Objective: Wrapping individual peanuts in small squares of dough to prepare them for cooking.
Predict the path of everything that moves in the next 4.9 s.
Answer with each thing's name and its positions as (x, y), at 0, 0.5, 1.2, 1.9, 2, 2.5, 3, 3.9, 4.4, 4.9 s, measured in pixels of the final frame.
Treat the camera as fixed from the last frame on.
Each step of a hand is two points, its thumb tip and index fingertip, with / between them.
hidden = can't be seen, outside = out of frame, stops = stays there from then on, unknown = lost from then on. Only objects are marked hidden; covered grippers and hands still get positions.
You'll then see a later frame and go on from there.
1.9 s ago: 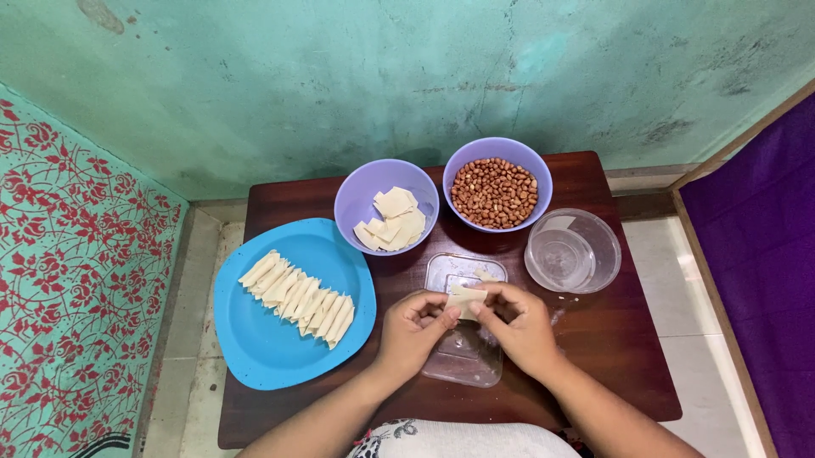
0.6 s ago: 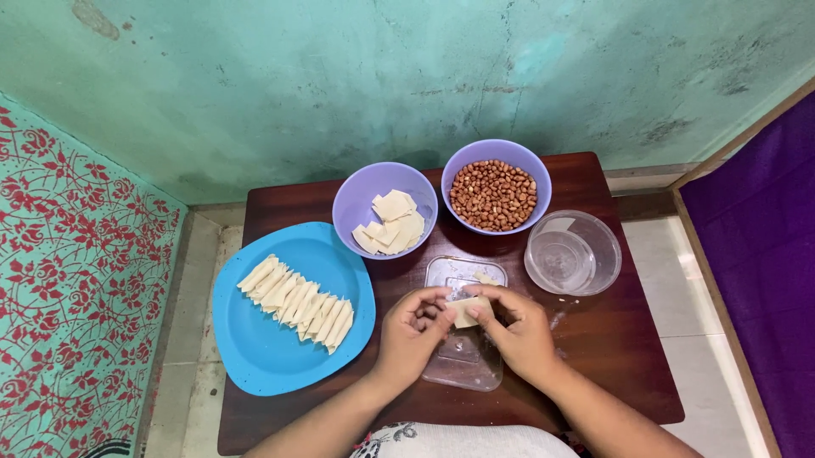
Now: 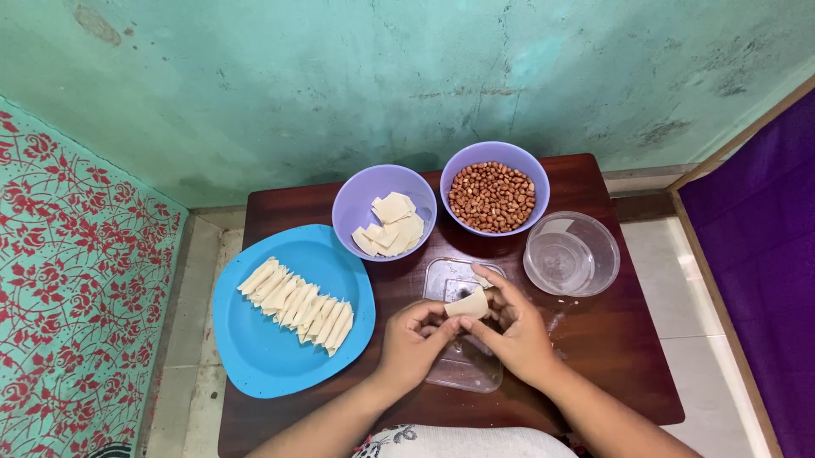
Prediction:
small dough square: (467, 305) (468, 317) (464, 312) (474, 314) (468, 319) (464, 315) (459, 310) (463, 310) (460, 327) (462, 322)
left hand: (457, 327)/(458, 314) (458, 327)/(459, 315) (455, 326)/(457, 317) (459, 330)/(462, 319) (460, 330)/(461, 322) (457, 326)/(457, 310) (453, 321)/(449, 293) (452, 321)/(453, 304) (454, 322)/(457, 311) (455, 318)/(453, 305)
right hand: (465, 329)/(474, 268) (472, 322)/(472, 274) (470, 323)/(466, 281) (470, 324)/(466, 297) (471, 321)/(466, 309) (470, 324)/(465, 303) (470, 321)/(469, 318) (474, 319)/(470, 299) (472, 320)/(468, 310) (475, 320)/(476, 318)

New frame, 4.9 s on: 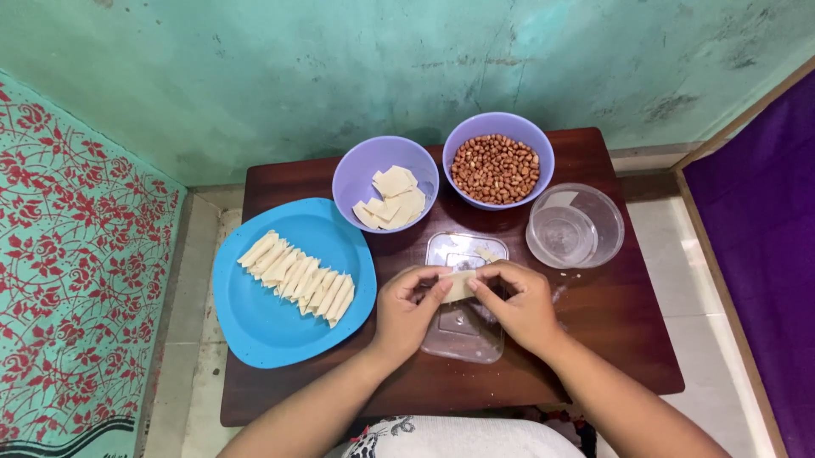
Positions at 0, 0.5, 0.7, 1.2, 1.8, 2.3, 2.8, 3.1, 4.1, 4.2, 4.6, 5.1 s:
left hand: (451, 282)/(449, 270) (449, 284)/(449, 266) (450, 286)/(449, 268) (447, 284)/(448, 268) (451, 284)/(449, 272) (447, 288)/(436, 251) (454, 291)/(448, 261) (455, 292)/(449, 261) (453, 294)/(448, 264) stops
right hand: (471, 284)/(473, 282) (472, 284)/(469, 267) (470, 284)/(468, 267) (469, 282)/(465, 267) (467, 284)/(465, 260) (470, 284)/(467, 256) (466, 288)/(459, 273) (468, 286)/(460, 275) (466, 286)/(458, 277) (466, 287)/(460, 276) (466, 291)/(465, 267) (466, 297)/(465, 265)

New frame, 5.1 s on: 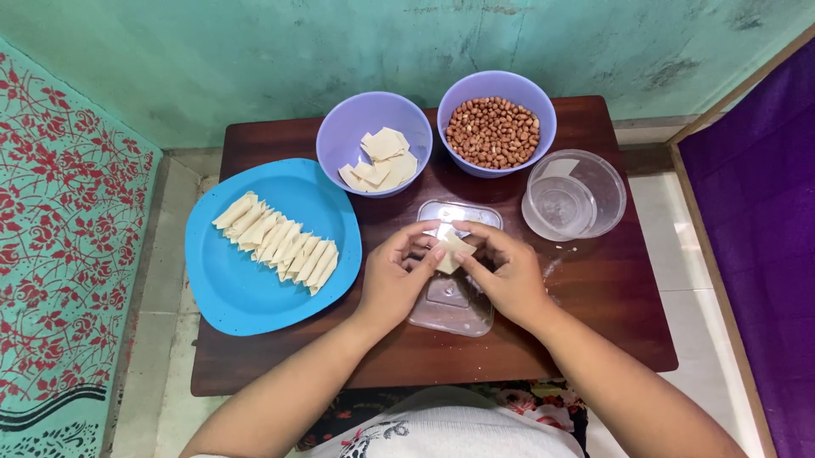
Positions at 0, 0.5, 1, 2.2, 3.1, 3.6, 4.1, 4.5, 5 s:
left hand: (443, 253)/(438, 224) (442, 254)/(439, 232) (441, 249)/(441, 237) (444, 252)/(444, 240) (449, 257)/(438, 226) (451, 262)/(451, 248) (446, 251)/(444, 243) (450, 253)/(444, 234) (445, 253)/(443, 240)
right hand: (460, 258)/(461, 224) (461, 253)/(465, 212) (464, 252)/(466, 212) (460, 260)/(462, 216) (461, 246)/(458, 237) (456, 253)/(455, 239) (466, 242)/(463, 235) (461, 252)/(459, 244) (464, 251)/(464, 240)

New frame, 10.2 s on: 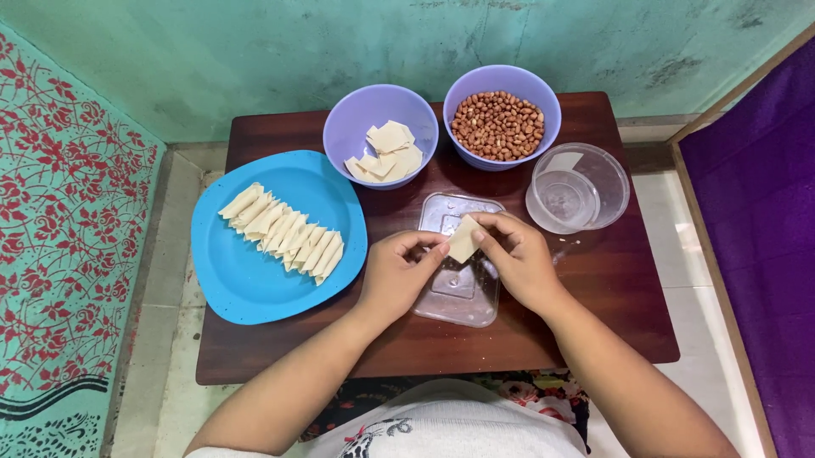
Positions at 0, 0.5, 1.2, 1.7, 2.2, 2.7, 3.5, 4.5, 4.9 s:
small dough square: (463, 239) (453, 257) stops
left hand: (447, 250)/(446, 242) (437, 264)/(439, 241) (436, 260)/(440, 252) (437, 252)/(440, 226) (437, 271)/(435, 232) (428, 291)/(423, 260) (437, 290)/(429, 258) (429, 295)/(423, 262) (430, 294)/(438, 262)
right hand: (472, 233)/(463, 220) (461, 250)/(451, 229) (465, 261)/(450, 247) (474, 257)/(465, 236) (497, 252)/(503, 220) (545, 227)/(568, 226) (482, 262)/(467, 240) (463, 269)/(466, 247) (472, 260)/(472, 245)

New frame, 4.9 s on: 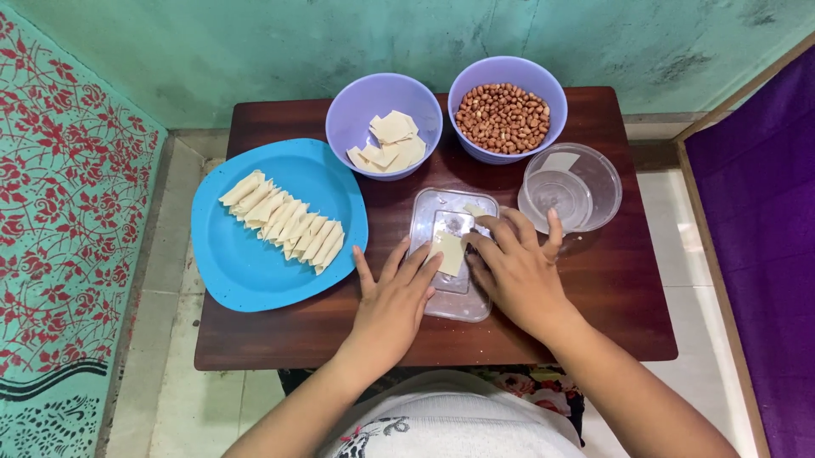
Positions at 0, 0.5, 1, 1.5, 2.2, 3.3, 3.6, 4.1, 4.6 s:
left hand: (431, 289)/(441, 256) (432, 288)/(438, 255) (433, 287)/(441, 255) (434, 288)/(437, 250) (438, 285)/(447, 264) (462, 87)/(470, 93) (465, 96)/(473, 105) (472, 98)/(479, 97) (490, 212)/(485, 211)
right hand: (474, 255)/(475, 240) (479, 247)/(475, 244) (469, 257)/(476, 238) (462, 267)/(452, 238) (471, 266)/(464, 252) (526, 103)/(518, 98) (517, 89)/(509, 94) (501, 106)/(507, 97) (497, 214)/(497, 204)

